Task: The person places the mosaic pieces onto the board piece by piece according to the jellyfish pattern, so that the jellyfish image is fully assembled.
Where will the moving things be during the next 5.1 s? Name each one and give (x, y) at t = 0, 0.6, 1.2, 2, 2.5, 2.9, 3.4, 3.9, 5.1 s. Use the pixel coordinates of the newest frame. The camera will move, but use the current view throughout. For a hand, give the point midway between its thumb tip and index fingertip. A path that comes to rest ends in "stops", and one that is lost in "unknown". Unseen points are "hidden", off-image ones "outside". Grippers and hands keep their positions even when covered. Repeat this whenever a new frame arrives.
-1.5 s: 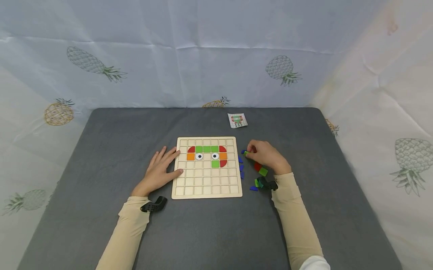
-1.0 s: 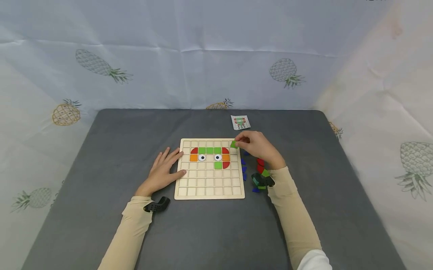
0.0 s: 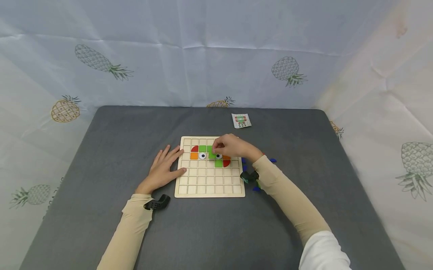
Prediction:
green square tile: (212, 155) (210, 161) stops
right hand: (212, 153) (209, 160) (209, 162) (225, 158) (252, 159) (263, 162) (269, 167) (269, 173) (266, 169)

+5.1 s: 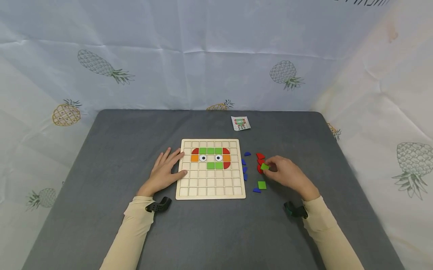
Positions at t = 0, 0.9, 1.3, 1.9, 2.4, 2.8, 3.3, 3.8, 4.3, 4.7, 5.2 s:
green square tile: (265, 167) (220, 150) (208, 151) (203, 159) (203, 165) stops
right hand: (265, 170) (220, 153) (208, 154) (200, 161) (201, 168) (201, 168) (200, 168) (199, 169) (218, 156) (233, 149) (252, 148)

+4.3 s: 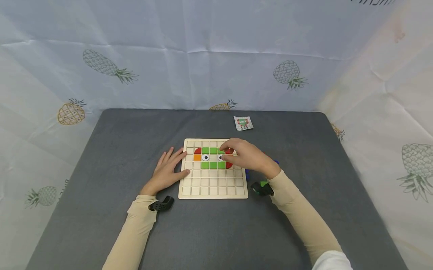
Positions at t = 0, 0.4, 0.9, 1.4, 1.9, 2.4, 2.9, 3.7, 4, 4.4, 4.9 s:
red quarter-circle tile: (263, 156) (263, 156) (263, 156) (263, 156) (262, 155) (260, 155) (260, 153) (253, 166) (253, 165) (254, 163) (244, 152)
right hand: (221, 156) (236, 149) (255, 148) (265, 153) (263, 156) (261, 157) (261, 155) (253, 164) (253, 169) (252, 166) (240, 154)

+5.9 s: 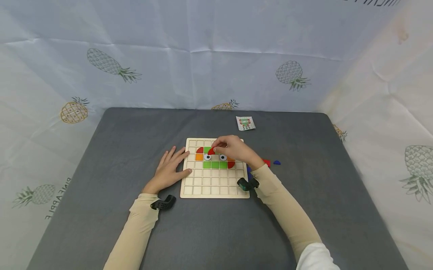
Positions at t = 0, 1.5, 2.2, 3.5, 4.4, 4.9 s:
red quarter-circle tile: (212, 151) (200, 164) stops
right hand: (212, 150) (194, 162) (197, 161) (245, 151) (264, 172) (270, 179)

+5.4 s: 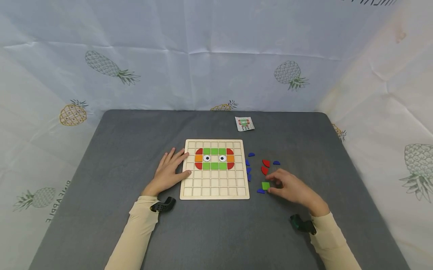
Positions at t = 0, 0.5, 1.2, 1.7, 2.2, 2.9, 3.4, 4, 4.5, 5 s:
green square tile: (266, 185) (266, 185) (247, 163) (227, 159) (219, 160) (216, 171) stops
right hand: (269, 187) (266, 189) (247, 168) (226, 161) (217, 163) (214, 173) (215, 175) (213, 174) (233, 161) (260, 159)

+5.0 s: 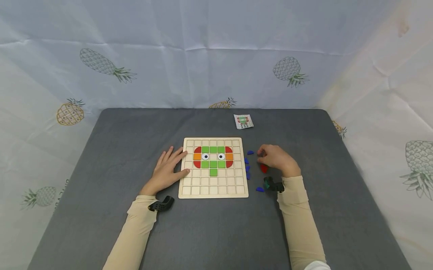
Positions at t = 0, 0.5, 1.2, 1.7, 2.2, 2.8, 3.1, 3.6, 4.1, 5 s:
red quarter-circle tile: hidden (263, 160) (264, 158) (264, 156) (249, 149) (233, 154) (228, 159) (223, 166) (223, 172) (222, 172)
right hand: (259, 158) (264, 159) (264, 160) (265, 156) (251, 151) (235, 156) (229, 160) (224, 167) (224, 172) (224, 174)

